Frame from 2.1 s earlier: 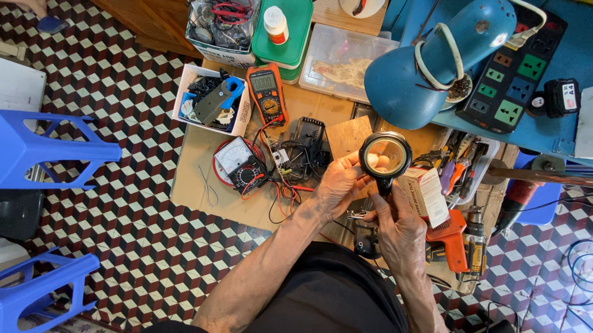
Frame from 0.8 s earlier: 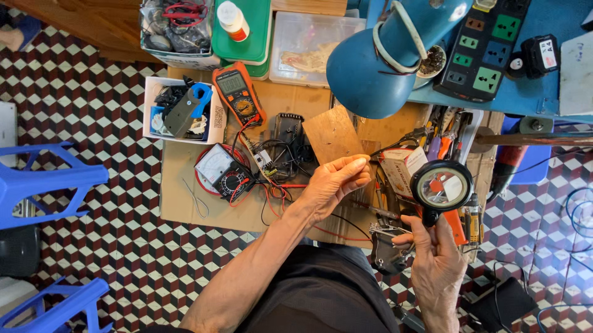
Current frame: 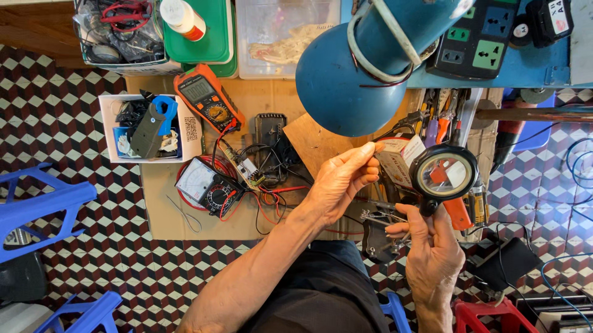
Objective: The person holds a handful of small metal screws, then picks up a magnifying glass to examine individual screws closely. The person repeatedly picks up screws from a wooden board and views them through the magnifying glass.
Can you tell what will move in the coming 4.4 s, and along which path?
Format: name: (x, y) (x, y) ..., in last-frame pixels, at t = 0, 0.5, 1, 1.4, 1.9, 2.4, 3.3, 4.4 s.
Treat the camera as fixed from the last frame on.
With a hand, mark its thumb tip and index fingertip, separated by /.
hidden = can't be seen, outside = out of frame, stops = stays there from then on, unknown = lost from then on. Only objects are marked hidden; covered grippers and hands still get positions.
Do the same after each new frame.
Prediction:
black magnifying glass: (444, 173) (450, 173) (438, 174) (427, 170) (414, 167) (405, 164) (358, 155) (358, 154)
left hand: (365, 147)/(380, 147) (361, 148)/(384, 148) (350, 155)/(374, 149) (348, 160)/(367, 146) (342, 159)/(362, 146) (338, 158)/(358, 143) (338, 160)/(352, 146) (341, 159)/(353, 146)
right hand: (416, 210)/(410, 199) (421, 213)/(416, 199) (409, 214)/(407, 200) (399, 213)/(400, 194) (387, 211)/(386, 196) (380, 210)/(381, 192) (348, 204)/(349, 189) (349, 204)/(352, 187)

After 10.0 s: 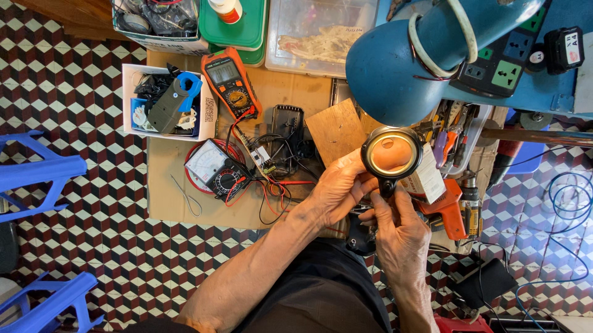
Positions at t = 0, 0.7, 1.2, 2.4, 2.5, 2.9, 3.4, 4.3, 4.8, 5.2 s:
black magnifying glass: (392, 154) (392, 154) (393, 155) (391, 157) (391, 157) (393, 156) (393, 155) (393, 161) (394, 162) (405, 170)
small metal screw: (387, 143) (389, 144) (389, 146) (386, 147) (386, 147) (396, 143) (398, 143) (398, 149) (393, 152) (319, 136)
left hand: (374, 156)/(386, 145) (374, 156)/(387, 147) (377, 157)/(388, 149) (375, 157)/(385, 151) (376, 157)/(384, 151) (377, 158)/(385, 152) (376, 157)/(387, 151) (376, 162)/(386, 157) (374, 164)/(384, 160) (313, 145)/(314, 140)
right hand: (377, 198)/(377, 187) (377, 198)/(377, 188) (378, 200)/(377, 189) (377, 202)/(376, 192) (377, 201)/(376, 192) (377, 200)/(376, 190) (379, 200)/(379, 188) (378, 205)/(378, 195) (379, 206)/(379, 195) (387, 212)/(384, 203)

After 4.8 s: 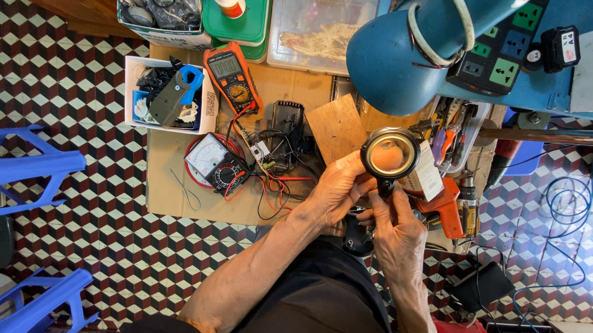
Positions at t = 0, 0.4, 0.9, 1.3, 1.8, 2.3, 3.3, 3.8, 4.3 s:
black magnifying glass: (390, 154) (401, 162) (405, 164) (405, 164) (403, 164) (406, 168) (410, 162) (448, 167) (429, 164)
small metal screw: (389, 145) (316, 130) hidden hidden hidden hidden hidden hidden hidden
left hand: (371, 157)/(381, 153) (311, 139)/(312, 133) (315, 123)/(314, 117) (321, 132)/(315, 115) (315, 143)/(313, 130) (336, 153)/(335, 142) (336, 147)/(334, 147) (354, 148)/(353, 142) (360, 140)/(356, 139)
right hand: (375, 198)/(375, 187) (383, 204)/(380, 196) (384, 206)/(383, 195) (383, 205)/(381, 196) (382, 203)/(381, 194) (386, 204)/(384, 196) (389, 198)/(387, 193) (418, 198)/(415, 189) (403, 199)/(401, 190)

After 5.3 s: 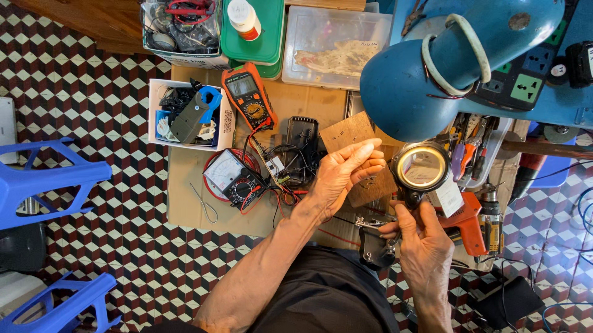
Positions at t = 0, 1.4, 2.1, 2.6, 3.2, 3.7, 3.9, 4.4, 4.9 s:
black magnifying glass: (421, 167) (380, 160) (374, 160) (377, 160) (380, 160) (380, 159) (382, 164) (381, 168) (380, 168)
left hand: (365, 149)/(377, 144) (359, 149)/(368, 151) (364, 157)/(374, 151) (365, 155)/(376, 152) (370, 155)/(382, 152) (368, 150)/(380, 149) (369, 154)/(381, 153) stops
right hand: (401, 208)/(396, 203) (371, 205)/(370, 195) (368, 206)/(366, 194) (371, 206)/(370, 195) (372, 206)/(371, 199) (372, 205)/(371, 197) (373, 210)/(372, 200) stops

